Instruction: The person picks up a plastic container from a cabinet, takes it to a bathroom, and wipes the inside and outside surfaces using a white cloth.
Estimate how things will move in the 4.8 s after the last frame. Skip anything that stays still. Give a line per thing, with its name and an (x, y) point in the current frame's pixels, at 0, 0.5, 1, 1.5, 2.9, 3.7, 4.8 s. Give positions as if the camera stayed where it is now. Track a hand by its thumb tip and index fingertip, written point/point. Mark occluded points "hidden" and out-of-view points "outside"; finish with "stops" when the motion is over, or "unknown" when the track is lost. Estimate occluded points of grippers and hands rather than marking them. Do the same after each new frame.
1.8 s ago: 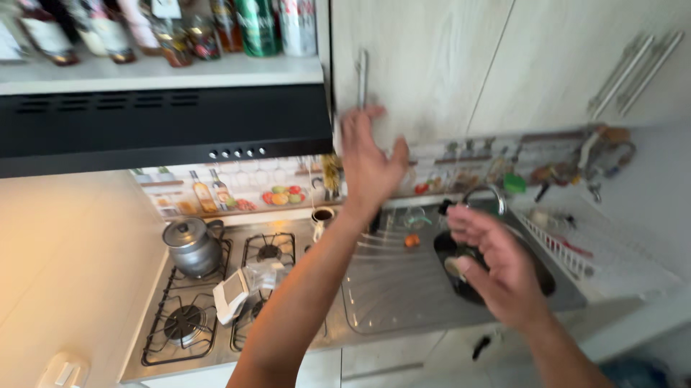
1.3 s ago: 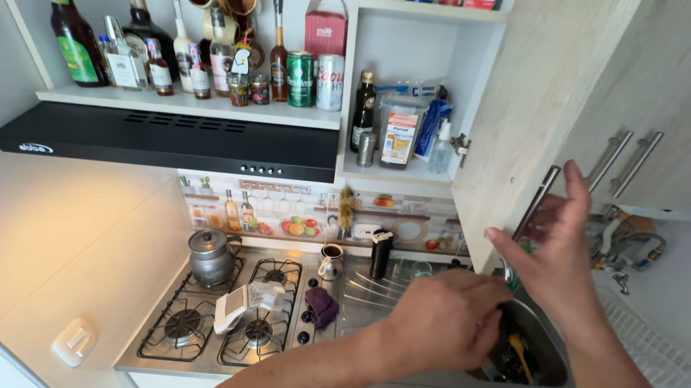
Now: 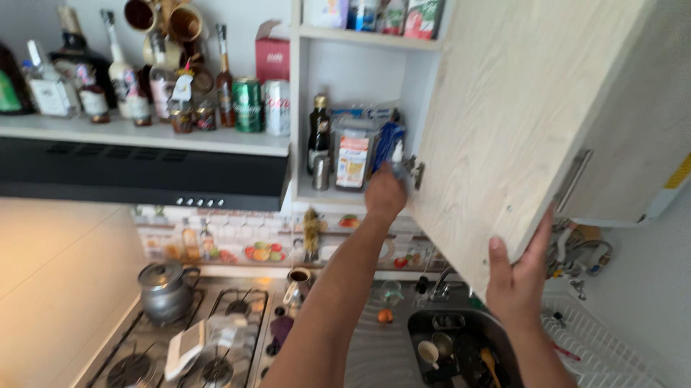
light wood cabinet door: (513, 135) (514, 115) (474, 88) (388, 114) (355, 190) hidden hidden
small clear spray bottle with white nozzle: (397, 164) (397, 166) (421, 214) (306, 230) outside outside hidden
left hand: (401, 178)/(388, 167) (409, 176)/(393, 168) (453, 212)/(429, 193) (317, 226)/(302, 217) outside outside unknown
right hand: (496, 236)/(544, 198) (496, 233)/(543, 196) (420, 250)/(452, 214) (326, 221)/(327, 195) outside outside unknown

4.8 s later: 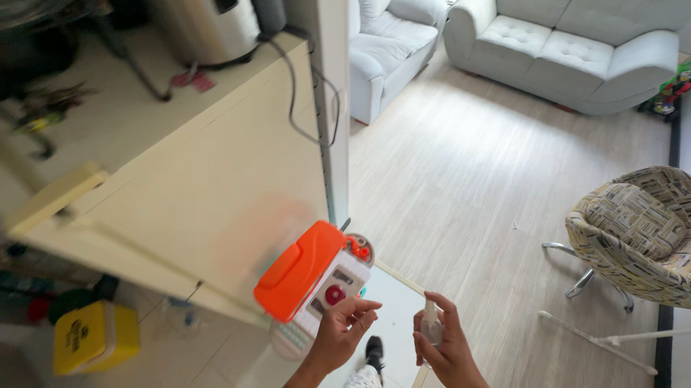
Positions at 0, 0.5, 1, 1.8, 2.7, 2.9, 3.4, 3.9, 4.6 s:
small clear spray bottle with white nozzle: (431, 324) (496, 201) (492, 105) (402, 16) outside outside outside outside outside
left hand: (374, 314)/(378, 307) (454, 182)/(458, 180) (457, 103)/(458, 103) (374, 24)/(373, 24) outside outside outside outside outside
right hand: (414, 330)/(425, 290) (483, 209)/(493, 183) (484, 111)/(485, 93) (397, 21)/(390, 9) outside outside outside outside outside

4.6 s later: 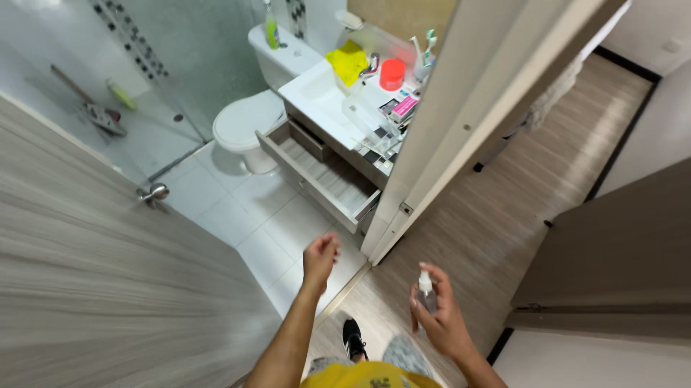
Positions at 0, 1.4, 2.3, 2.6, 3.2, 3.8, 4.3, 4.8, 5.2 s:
small clear spray bottle with white nozzle: (426, 295) (369, 83) outside outside outside outside outside outside outside
clear textured rectangular plastic container: (370, 116) (361, 82) outside outside outside outside outside outside outside
left hand: (337, 235)/(339, 231) (338, 63)/(343, 67) outside outside outside outside outside outside outside
right hand: (412, 296)/(421, 262) (354, 92)/(379, 65) (295, 5)/outside outside outside outside outside outside outside

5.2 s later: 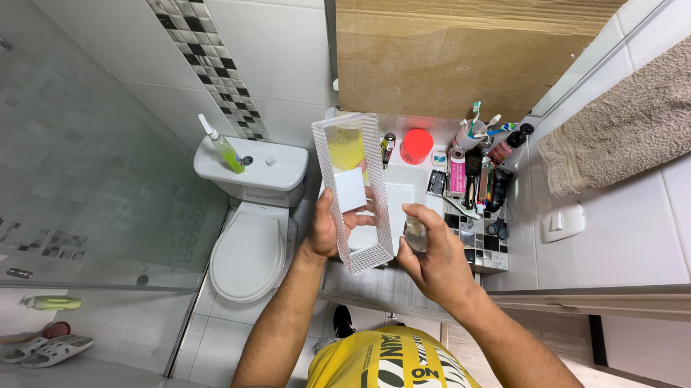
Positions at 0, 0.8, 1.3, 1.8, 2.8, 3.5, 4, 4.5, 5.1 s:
small clear spray bottle with white nozzle: (416, 233) (410, 251) (412, 260) (417, 262) (420, 259) (431, 232) (440, 190) (447, 190) (438, 190)
clear textured rectangular plastic container: (353, 192) (340, 180) (347, 167) (353, 168) (361, 171) (377, 197) (385, 214) (384, 218) (385, 220)
left hand: (326, 189)/(363, 165) (313, 180)/(351, 153) (318, 170)/(362, 143) (324, 174)/(368, 147) (342, 176)/(364, 149) (353, 187)/(391, 172) (360, 204)/(398, 189) (362, 210)/(393, 193) (367, 212)/(390, 200)
right hand: (402, 242)/(416, 206) (396, 260)/(404, 225) (400, 268)/(405, 235) (406, 270)/(413, 238) (408, 267)/(414, 234) (415, 241)/(431, 206) (422, 196)/(443, 164) (430, 203)/(452, 158) (426, 194)/(435, 162)

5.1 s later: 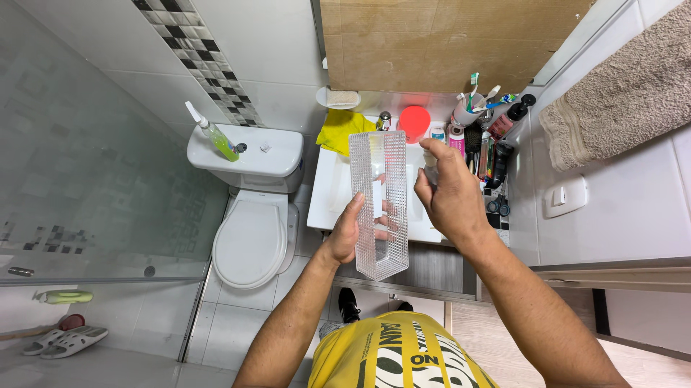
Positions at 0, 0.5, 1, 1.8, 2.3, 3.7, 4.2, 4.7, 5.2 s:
small clear spray bottle with white nozzle: (431, 169) (430, 174) (433, 184) (431, 216) (424, 249) (445, 229) (428, 237) (417, 247) (442, 228)
clear textured rectangular plastic container: (379, 203) (379, 212) (375, 222) (375, 211) (374, 205) (367, 220) (376, 217) (377, 211) (371, 213)
left hand: (359, 195)/(384, 182) (359, 193)/(390, 196) (357, 194)/(390, 211) (364, 191)/(392, 198) (364, 187)/(388, 191) (376, 229)/(375, 190) (385, 225)/(384, 187) (385, 219)/(383, 179) (375, 213)/(382, 181)
right hand: (419, 174)/(427, 139) (422, 182)/(420, 146) (434, 197)/(418, 167) (427, 231)/(413, 198) (417, 261)/(400, 235) (435, 237)/(435, 205) (411, 248)/(416, 211) (403, 258)/(410, 225) (420, 238)/(439, 201)

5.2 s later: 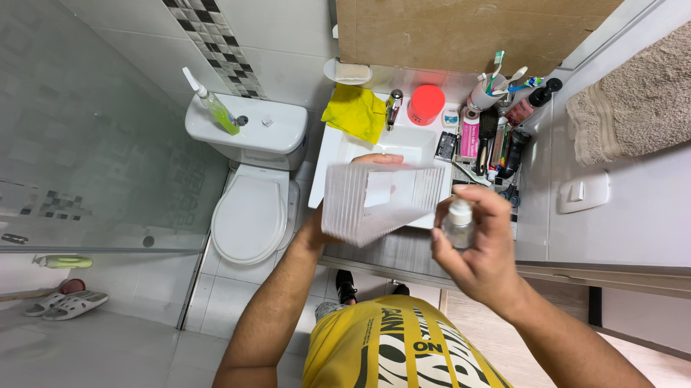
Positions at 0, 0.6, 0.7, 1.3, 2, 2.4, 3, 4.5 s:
small clear spray bottle with white nozzle: (459, 224) (491, 209) (494, 207) (526, 191) (441, 162) (456, 165) (436, 183) (464, 204)
clear textured rectangular plastic container: (380, 200) (466, 200) (471, 201) (403, 246) (378, 207) (381, 198) (384, 207) (373, 238)
left hand: (384, 201)/(394, 166) (319, 264)/(407, 239) (321, 272)/(413, 244) (371, 203)/(427, 247) (362, 177)/(390, 182) (359, 173)/(388, 176) (383, 196)/(377, 176) (348, 236)/(393, 215)
right hand: (433, 232)/(460, 194) (506, 226)/(560, 193) (513, 227)/(567, 193) (510, 184)/(521, 160) (441, 176)/(428, 147) (446, 178)/(444, 145) (430, 197)/(424, 164) (450, 213)/(460, 177)

